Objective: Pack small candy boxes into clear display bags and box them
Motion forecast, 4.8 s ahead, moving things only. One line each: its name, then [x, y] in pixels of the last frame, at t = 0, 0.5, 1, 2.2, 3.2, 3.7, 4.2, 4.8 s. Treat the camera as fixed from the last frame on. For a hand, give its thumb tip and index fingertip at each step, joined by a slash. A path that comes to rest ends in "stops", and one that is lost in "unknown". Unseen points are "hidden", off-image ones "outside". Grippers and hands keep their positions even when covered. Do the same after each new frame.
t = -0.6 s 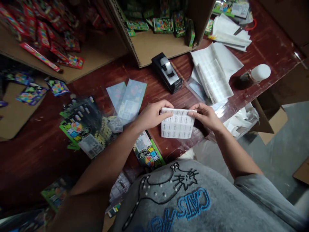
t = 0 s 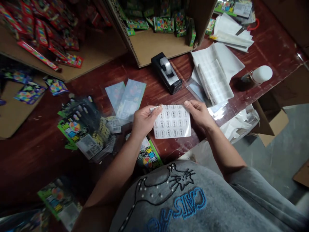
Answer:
filled green and black display bag: [147, 155] [147, 155] [147, 155] [134, 154] [146, 160] [143, 163] [143, 167] [144, 166]
left hand: [162, 107]/[161, 110] [164, 106]/[164, 109] [146, 114]/[143, 105] [114, 151]/[102, 136] [133, 159]/[125, 149] [123, 155]/[124, 151] [126, 163]/[125, 158] [128, 163]/[127, 159]
right hand: [185, 100]/[186, 110] [183, 100]/[181, 96] [181, 103]/[184, 76] [130, 142]/[118, 108] [143, 148]/[140, 120] [135, 154]/[132, 120] [132, 158]/[127, 121] [129, 161]/[125, 156]

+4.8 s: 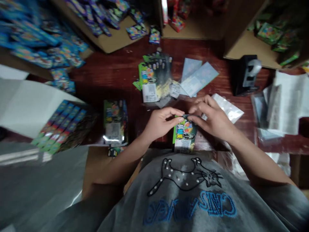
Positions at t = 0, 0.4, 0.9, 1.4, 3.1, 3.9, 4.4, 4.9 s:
filled green and black display bag: [184, 133] [116, 119] [99, 120] stops
green and black display bag: [151, 82] [151, 82] [149, 85] [170, 106] [144, 111] stops
left hand: [184, 121]/[183, 118] [114, 120]/[99, 107] [140, 102]/[131, 93] [176, 109]/[175, 105] unknown
right hand: [189, 119]/[188, 114] [106, 93]/[112, 96] [156, 106]/[155, 104] [175, 99]/[175, 83] unknown

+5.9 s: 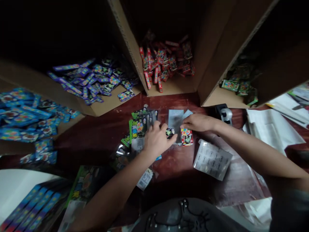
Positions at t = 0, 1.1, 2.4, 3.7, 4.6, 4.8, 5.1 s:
green and black display bag: [138, 171] [138, 171] [138, 171] [139, 207] [144, 204] [147, 201] [149, 199]
small blue candy box: [157, 157] [157, 157] [157, 157] [155, 157] [158, 192] hidden hidden
small purple candy box: [170, 133] hidden [172, 138] [168, 149] [170, 172] [173, 179] [172, 174]
small red candy box: [186, 135] [185, 144] [187, 188] [179, 213] stops
small green candy box: hidden [241, 101] [205, 190] [203, 198] stops
left hand: [174, 134]/[166, 128] [186, 149]/[188, 130] [188, 197]/[187, 168] [159, 206]/[144, 184] [161, 204]/[148, 183] [163, 203]/[150, 181] [163, 200]/[149, 181]
right hand: [180, 127]/[186, 130] [231, 104]/[235, 95] [196, 187]/[206, 177] [162, 166]/[152, 147] [176, 196]/[155, 171] [173, 184]/[159, 170] [170, 182]/[166, 165]

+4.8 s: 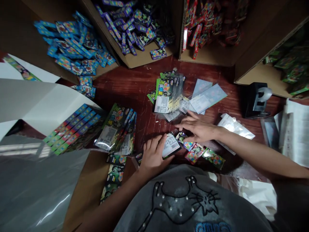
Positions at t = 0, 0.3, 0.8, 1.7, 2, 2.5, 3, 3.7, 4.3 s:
green and black display bag: [159, 149] [161, 148] [165, 139] [162, 139] [162, 139] [168, 136] [169, 138] [178, 140] [182, 140]
small purple candy box: [184, 140] [185, 137] [186, 128] hidden hidden hidden hidden hidden hidden
small red candy box: [195, 153] [195, 153] [195, 153] [204, 157] [206, 160] [212, 158] [206, 155] [224, 126] [205, 105]
small green candy box: [213, 159] [213, 159] [213, 159] [208, 158] [210, 161] [216, 162] [212, 154] [234, 131] [211, 110]
left hand: [172, 154]/[165, 135] [173, 152]/[165, 134] [177, 144]/[169, 125] [194, 161]/[208, 142] [193, 162]/[208, 140] [179, 150]/[184, 121] [174, 148]/[184, 131] [188, 133]/[191, 119] [193, 132]/[189, 123]
right hand: [185, 141]/[176, 127] [184, 139]/[182, 127] [186, 127]/[186, 118] [206, 168]/[207, 152] [200, 173]/[206, 148] [202, 160]/[210, 143] [201, 162]/[199, 137] [219, 140]/[225, 109] [206, 118]/[194, 95]

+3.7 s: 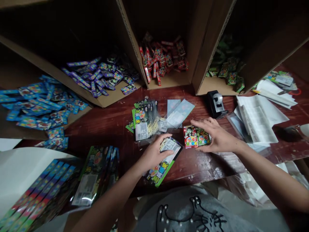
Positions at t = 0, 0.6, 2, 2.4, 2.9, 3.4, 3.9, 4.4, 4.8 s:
green and black display bag: [164, 161] [167, 161] [169, 163] [166, 164] [166, 165] [168, 164] [167, 162] [168, 161] [170, 165]
small red candy box: [190, 137] [171, 127] [168, 138] hidden hidden hidden hidden hidden hidden
small green candy box: [203, 137] [181, 125] [178, 138] [165, 137] [162, 137] [166, 135] [166, 136] [166, 133] [174, 138]
left hand: [172, 151]/[171, 136] [174, 148]/[170, 140] [169, 148]/[164, 137] [164, 150]/[160, 139] [163, 150]/[158, 139] [165, 149]/[159, 141] [164, 147]/[156, 141] [165, 145]/[157, 138] [167, 151]/[159, 144]
right hand: [197, 148]/[190, 121] [181, 132]/[163, 118] [181, 153]/[152, 136] [166, 137]/[154, 126] [163, 135]/[149, 125] [164, 140]/[150, 130] [166, 137]/[163, 130] [165, 134]/[162, 128] [169, 138]/[165, 139]

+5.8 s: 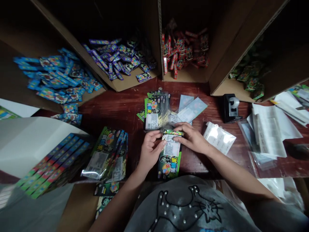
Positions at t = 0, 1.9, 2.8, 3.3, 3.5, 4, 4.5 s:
green and black display bag: [170, 157] [167, 153] [167, 153] [167, 153] [167, 153] [175, 150] [185, 155]
right hand: [174, 139]/[173, 132] [170, 135]/[174, 126] [170, 133]/[175, 124] [174, 136]/[177, 127] [175, 137]/[178, 130] [183, 136]/[186, 128] [192, 140]/[189, 132]

